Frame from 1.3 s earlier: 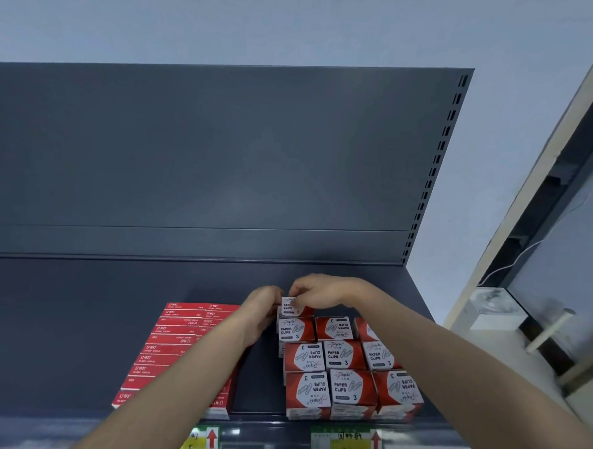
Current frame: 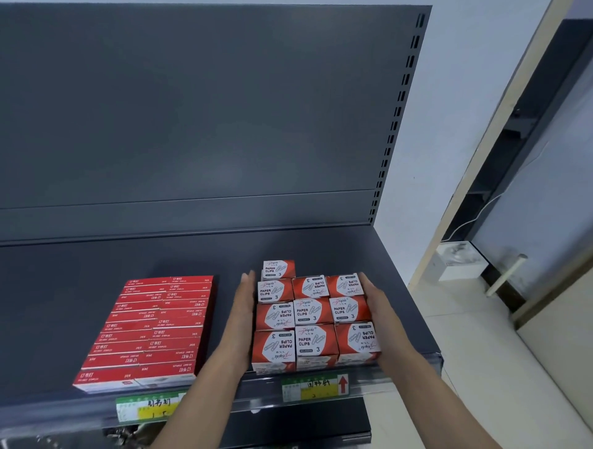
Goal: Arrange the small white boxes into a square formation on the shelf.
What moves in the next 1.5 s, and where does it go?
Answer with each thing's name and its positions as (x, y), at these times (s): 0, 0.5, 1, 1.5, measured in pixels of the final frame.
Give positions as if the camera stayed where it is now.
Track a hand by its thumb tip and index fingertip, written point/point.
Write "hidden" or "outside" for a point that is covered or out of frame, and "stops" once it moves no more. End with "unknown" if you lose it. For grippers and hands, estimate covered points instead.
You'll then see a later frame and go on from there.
left hand: (254, 275)/(280, 285) (258, 275)/(280, 289) (258, 268)/(294, 280) (262, 269)/(297, 284)
right hand: (360, 280)/(339, 291) (358, 251)/(349, 253) (284, 251)/(295, 281) (357, 280)/(338, 296)

